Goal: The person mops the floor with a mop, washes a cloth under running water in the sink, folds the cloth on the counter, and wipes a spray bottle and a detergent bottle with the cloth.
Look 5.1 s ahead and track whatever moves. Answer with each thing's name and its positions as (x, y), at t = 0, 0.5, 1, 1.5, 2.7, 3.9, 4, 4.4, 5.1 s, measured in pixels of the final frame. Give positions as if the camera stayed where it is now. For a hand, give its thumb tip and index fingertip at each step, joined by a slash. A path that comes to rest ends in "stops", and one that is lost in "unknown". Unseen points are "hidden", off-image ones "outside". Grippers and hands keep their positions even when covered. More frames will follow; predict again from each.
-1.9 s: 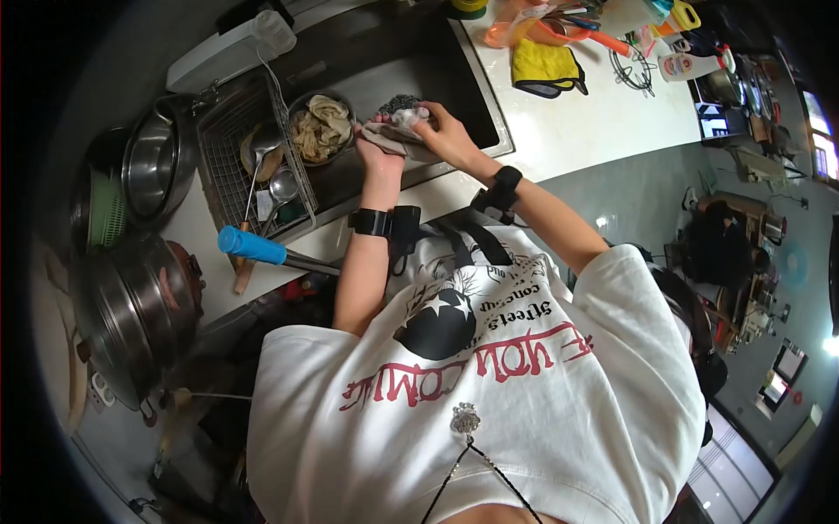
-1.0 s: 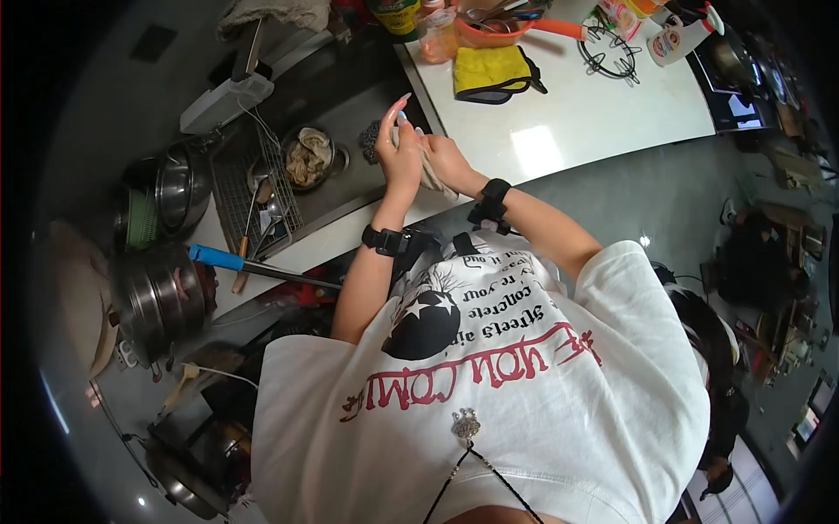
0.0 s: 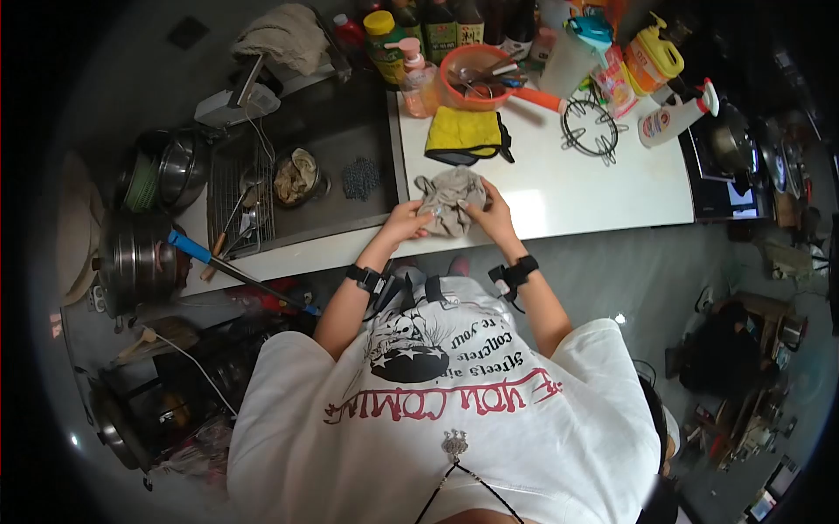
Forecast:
beige towel: (451, 200) (445, 172) (472, 171) (478, 187) (429, 148) (435, 163) (451, 187) (453, 141) (447, 207)
left hand: (433, 209)/(431, 204) (382, 166)/(389, 152) (416, 143)/(421, 147) (447, 194)/(438, 179) (333, 86)/(361, 79) (329, 128)/(333, 99) (374, 156)/(372, 136) (328, 123)/(310, 65) (363, 210)/(373, 183)
right hand: (468, 197)/(478, 173) (518, 149)/(514, 132) (552, 98)/(563, 88) (486, 231)/(481, 246) (530, 167)/(502, 154) (534, 149)/(567, 110) (530, 144)/(546, 114) (619, 121)/(661, 86) (532, 218)/(538, 200)

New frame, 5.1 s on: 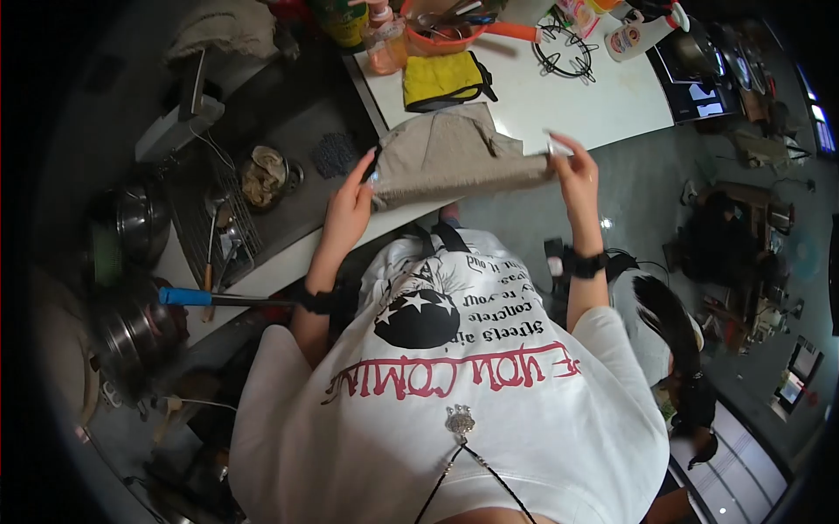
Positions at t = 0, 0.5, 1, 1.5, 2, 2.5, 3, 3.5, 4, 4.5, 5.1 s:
beige towel: (452, 157) (443, 152) (443, 152) (443, 152) (443, 148) (440, 169) (418, 123) (440, 156) (524, 126) (500, 121) (511, 133)
yellow cloth with black trim: (444, 80) (444, 80) (444, 80) (444, 80) (444, 80) (444, 80) (444, 80) (444, 80) (460, 71) (397, 142) (357, 154)

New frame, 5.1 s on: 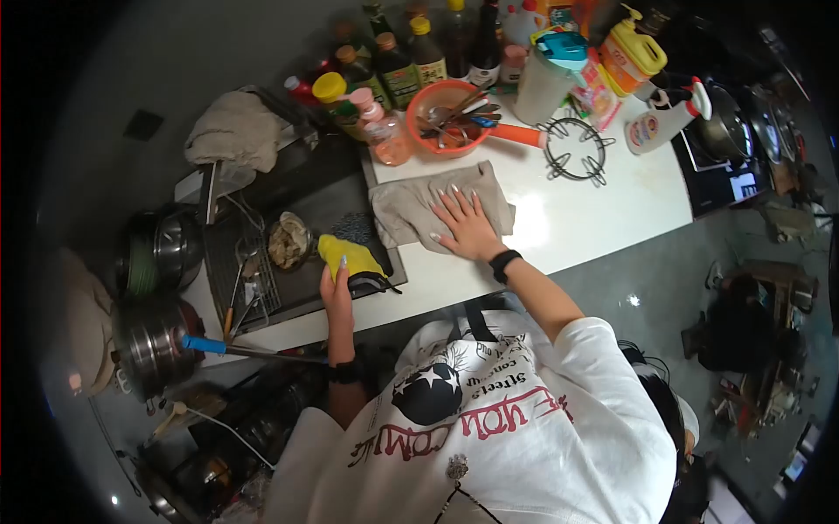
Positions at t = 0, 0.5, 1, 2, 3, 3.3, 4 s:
beige towel: (507, 243) (516, 253) (512, 252) (506, 188) (503, 252) (541, 236) (620, 192)
yellow cloth with black trim: (353, 262) (465, 190) (461, 187) (423, 192) stops
left hand: (340, 262)/(342, 252) (435, 208)/(433, 206) (465, 222)/(475, 193) (516, 189)/(495, 166) (494, 280)/(485, 252) (542, 265)/(534, 237) (616, 208)/(616, 182)

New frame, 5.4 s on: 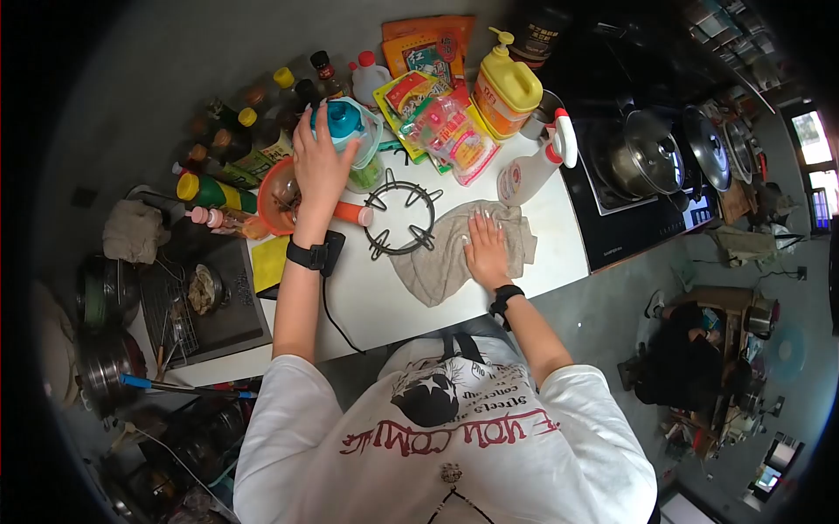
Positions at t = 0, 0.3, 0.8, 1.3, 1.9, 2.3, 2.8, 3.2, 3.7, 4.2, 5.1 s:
beige towel: (459, 249) (463, 237) (474, 231) (480, 229) (502, 214) (504, 209) (488, 184) (490, 254) (481, 227) (467, 248) (482, 240)
white spray bottle with red nozzle: (535, 168) (535, 168) (535, 168) (594, 146) (617, 134) (614, 130) stops
yellow detergent pump jug: (506, 94) (506, 94) (506, 94) (506, 94) (506, 94) (506, 94) (506, 94) (506, 94) (501, 92) (532, 141) (583, 187)
left hand: (356, 136)/(327, 100) (367, 144)/(334, 110) (497, 247)/(484, 216) (495, 245)/(479, 216) (531, 228)/(506, 198) (516, 233)/(505, 203) (496, 199)/(485, 173) (494, 302)/(501, 272) (496, 247)/(491, 218) (477, 292)/(473, 261) (482, 283)/(476, 256)
right hand: (466, 241)/(473, 216) (459, 225)/(460, 200) (532, 188)/(568, 164) (562, 164)/(588, 141) (588, 161)/(619, 143) (518, 211)/(526, 184) (495, 180)/(502, 153) (530, 281)/(528, 250) (511, 64)/(532, 44) (562, 130)/(568, 97) (610, 114)/(646, 100)

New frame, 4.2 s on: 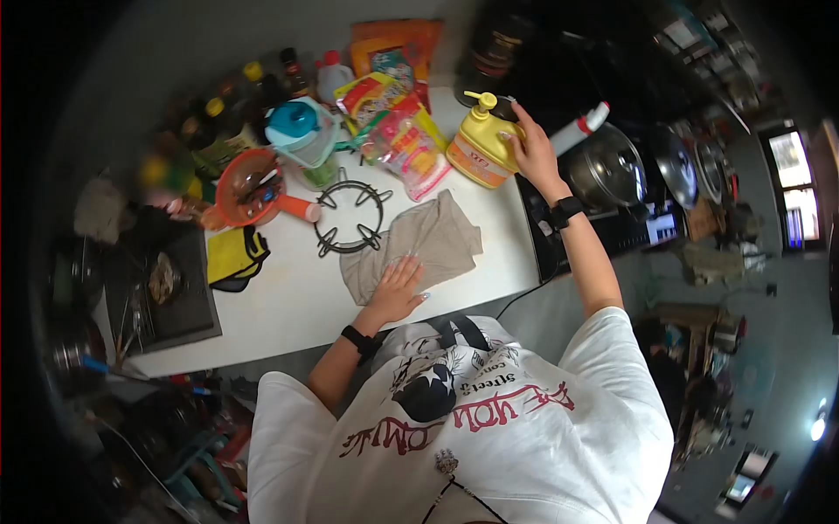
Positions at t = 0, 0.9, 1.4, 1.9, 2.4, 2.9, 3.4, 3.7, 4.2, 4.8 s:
beige towel: (412, 249) (422, 243) (436, 245) stops
white spray bottle with red nozzle: (574, 132) (569, 143) (596, 156) (611, 247) (566, 258) (562, 256) (575, 261) (572, 262) (556, 259) (598, 262)
yellow detergent pump jug: (485, 145) (534, 193) (534, 193) (537, 194) (535, 203) stops
left hand: (422, 296)/(420, 264) (428, 287)/(423, 258) (506, 202)/(486, 164) (534, 196)/(511, 167) (490, 201)/(479, 172) (424, 222)/(414, 204) (431, 227)/(424, 216) (449, 225)/(444, 214) (458, 231)/(455, 219) (525, 214)/(516, 172)
right hand: (514, 134)/(522, 100) (567, 121)/(608, 110) (598, 139)/(618, 122) (598, 235)/(599, 212) (555, 259)/(554, 248) (547, 255)/(550, 243) (559, 257)/(562, 249) (556, 260)/(557, 249) (544, 261)/(545, 255) (586, 249)/(588, 228)

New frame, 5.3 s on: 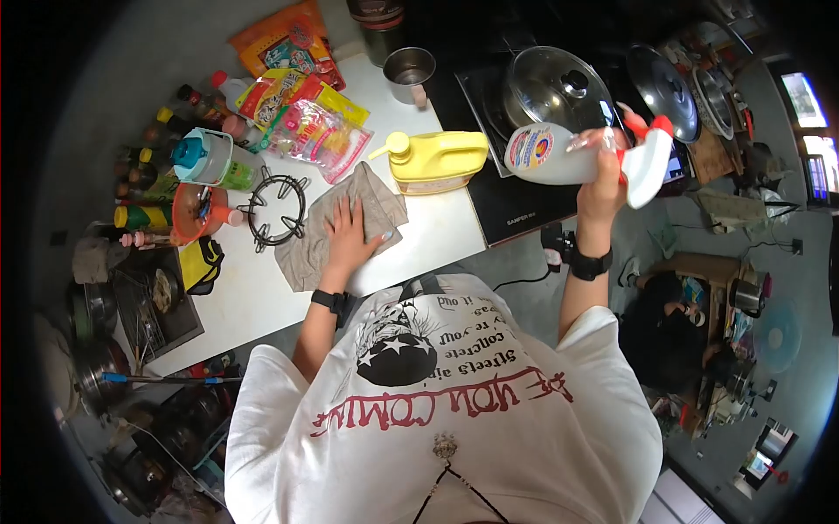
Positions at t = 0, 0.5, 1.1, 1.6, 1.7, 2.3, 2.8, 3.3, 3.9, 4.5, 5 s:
beige towel: (341, 224) (341, 224) (341, 224) (341, 224) (341, 224) (339, 229) (329, 228) (359, 201) (379, 215) (380, 222) (388, 239)
white spray bottle with red nozzle: (581, 155) (542, 180) (523, 211) (516, 207) (515, 200) (475, 84) stops
yellow detergent pump jug: (435, 160) (438, 160) (422, 174) (422, 171) (422, 171) (422, 171) (422, 171) (427, 170) (424, 166) (430, 171) (430, 171)
left hand: (380, 235)/(358, 196) (418, 161)/(396, 131) (421, 146)/(427, 118) (364, 180)/(344, 144) (359, 187)/(339, 156) (368, 224)/(352, 204) (314, 222)/(323, 216) (405, 205)/(407, 172) (431, 228)/(410, 195) (393, 238)/(387, 210) (395, 255)/(395, 244)
right hand: (601, 138)/(629, 111) (529, 159)/(523, 130) (508, 211)/(486, 187) (495, 205)/(485, 194) (492, 195)/(473, 174) (465, 53)/(475, 36) (482, 106)/(527, 75) (444, 176)/(449, 136) (443, 172)/(439, 145) (427, 251)/(438, 247) (431, 252)/(438, 239)

